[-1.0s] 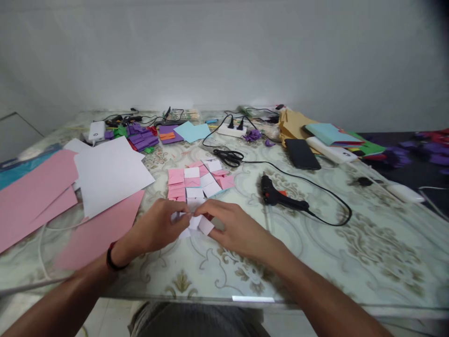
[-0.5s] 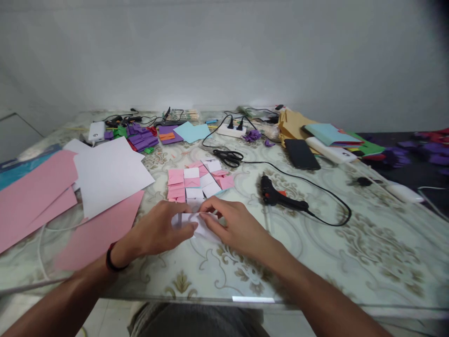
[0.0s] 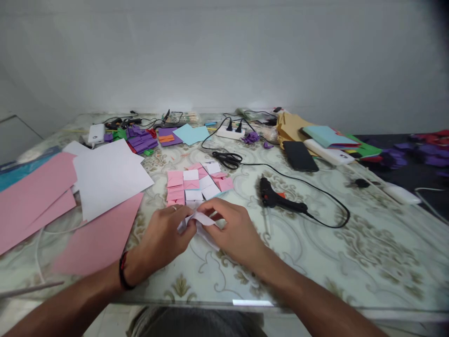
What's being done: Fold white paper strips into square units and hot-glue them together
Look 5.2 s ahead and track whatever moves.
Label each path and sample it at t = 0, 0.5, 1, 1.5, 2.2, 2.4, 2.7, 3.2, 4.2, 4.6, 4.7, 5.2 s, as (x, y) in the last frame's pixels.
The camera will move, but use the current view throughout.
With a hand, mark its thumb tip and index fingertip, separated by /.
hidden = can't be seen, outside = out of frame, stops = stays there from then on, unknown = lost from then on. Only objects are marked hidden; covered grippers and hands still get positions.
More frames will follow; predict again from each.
white folded paper piece: (196, 220) (200, 218) (200, 217) (207, 229) (216, 237) (208, 226) (194, 215) (191, 218) (191, 222) (197, 217) (198, 216) (192, 209)
left hand: (187, 219)/(194, 218) (191, 214)/(193, 213) (186, 213)/(194, 206) (191, 230)/(186, 221) (195, 237)/(206, 232) (189, 227)/(200, 219) (178, 208)/(189, 205) (191, 213)/(188, 190) (195, 218)/(182, 198) (188, 207)/(181, 214) (187, 208)/(179, 217) (186, 205)/(184, 209)
right hand: (201, 217)/(197, 217) (202, 217)/(197, 211) (208, 215)/(201, 209) (207, 222)/(204, 206) (214, 220)/(208, 208) (214, 214)/(203, 205) (207, 223)/(197, 204) (200, 213)/(201, 214) (195, 214)/(199, 204) (207, 207)/(203, 205) (210, 204)/(207, 210) (202, 223)/(201, 198)

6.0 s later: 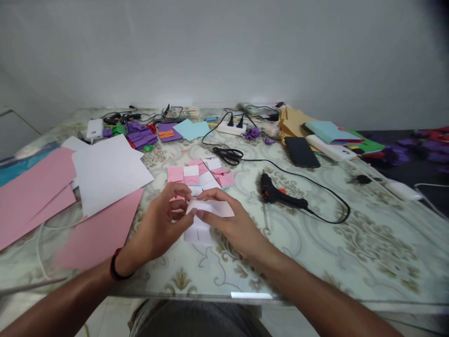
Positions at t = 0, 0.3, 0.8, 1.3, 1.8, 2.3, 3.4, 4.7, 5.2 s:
white folded paper piece: (207, 210) (203, 206) (202, 207) (198, 208) (199, 208) (197, 219) (195, 207) (190, 214) (192, 226)
left hand: (194, 210)/(192, 199) (196, 210)/(197, 199) (175, 205)/(192, 199) (193, 205)/(190, 196) (194, 205)/(197, 204) (190, 204)/(191, 213) (194, 209)/(188, 213) (193, 208)/(191, 215) (197, 214)/(196, 225)
right hand: (196, 209)/(199, 200) (203, 210)/(201, 195) (226, 223)/(201, 195) (204, 206)/(201, 196) (203, 206)/(200, 202) (204, 207)/(206, 215) (203, 202)/(217, 216) (200, 206)/(201, 214) (202, 213)/(203, 218)

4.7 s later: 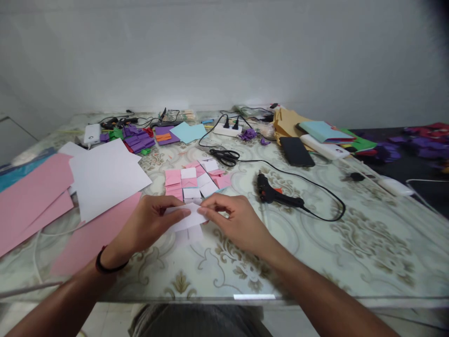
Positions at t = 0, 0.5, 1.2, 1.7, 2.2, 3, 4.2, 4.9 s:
white folded paper piece: (188, 216) (190, 229) (189, 218) (193, 219) (192, 220) (193, 229) (195, 224) (192, 219)
left hand: (191, 211)/(189, 217) (194, 216)/(194, 227) (192, 210)/(190, 204) (192, 211)/(191, 221) (193, 215)/(191, 220) (193, 214)/(192, 223) (194, 215)/(191, 226) (192, 215)/(179, 226)
right hand: (198, 209)/(199, 216) (199, 215)/(201, 220) (193, 217)/(195, 218) (197, 211)/(200, 216) (197, 218)/(196, 220) (195, 221)/(199, 230) (197, 221)/(205, 229) (198, 216)/(203, 222)

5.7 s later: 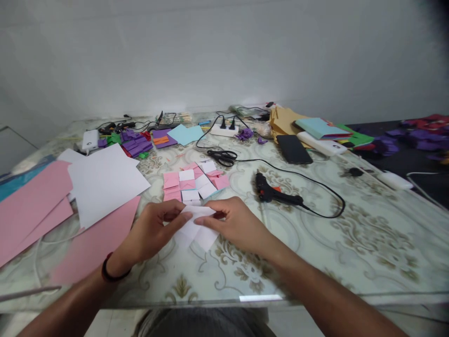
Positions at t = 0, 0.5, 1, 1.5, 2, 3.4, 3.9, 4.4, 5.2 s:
white folded paper piece: (196, 224) (201, 231) (202, 223) (200, 221) (198, 228) (182, 206) (193, 215) (193, 208) (187, 205)
left hand: (190, 213)/(185, 224) (184, 214)/(188, 215) (180, 212)/(185, 205) (188, 211)/(189, 218) (187, 213)/(187, 224) (178, 195)/(177, 203) (190, 211)/(184, 216) (188, 210)/(186, 216) (186, 207)/(172, 224)
right hand: (196, 219)/(205, 226) (203, 216)/(191, 216) (197, 216)/(194, 206) (196, 216)/(193, 208) (195, 216)/(195, 224) (199, 227)/(182, 200) (195, 236)/(185, 230) (194, 225)/(182, 210) (191, 226)/(201, 198)

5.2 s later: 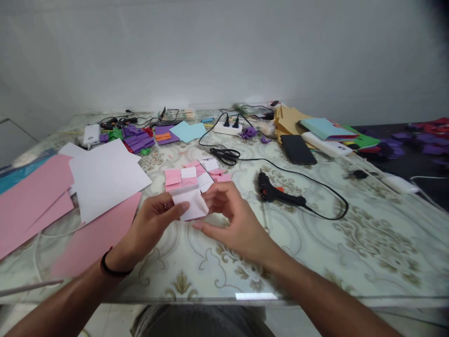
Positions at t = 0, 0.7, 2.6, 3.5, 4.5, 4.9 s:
white folded paper piece: (190, 202) (192, 219) (194, 209) (195, 218) (194, 214) (195, 218)
left hand: (189, 204)/(175, 220) (182, 209)/(189, 213) (189, 206)/(184, 211) (194, 215)/(192, 208) (194, 213)/(184, 204) (197, 220)/(192, 216)
right hand: (194, 223)/(205, 195) (207, 214)/(195, 218) (193, 216)/(208, 224) (198, 218)/(199, 218) (192, 221)/(210, 226) (196, 211)/(211, 226)

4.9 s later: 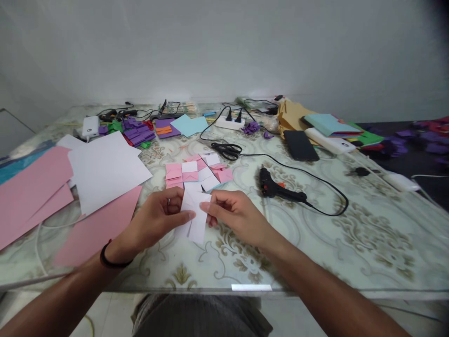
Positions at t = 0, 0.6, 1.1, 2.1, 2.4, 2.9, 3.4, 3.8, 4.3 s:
white folded paper piece: (195, 212) (194, 212) (193, 215) (193, 204) (201, 196) (201, 200) (198, 199) (198, 201) (198, 203)
left hand: (198, 213)/(193, 210) (198, 218)/(198, 223) (199, 221)/(207, 220) (185, 192)/(189, 213) (195, 213)/(192, 182) (191, 201)/(191, 202) (190, 199)/(182, 206) (192, 199)/(181, 208) (193, 200)/(183, 204)
right hand: (197, 205)/(211, 219) (197, 206)/(211, 220) (202, 203)/(213, 226) (203, 214)/(188, 199) (208, 202)/(200, 192) (200, 206)/(199, 203) (201, 198)/(209, 206) (200, 196)/(211, 205) (197, 203)/(205, 200)

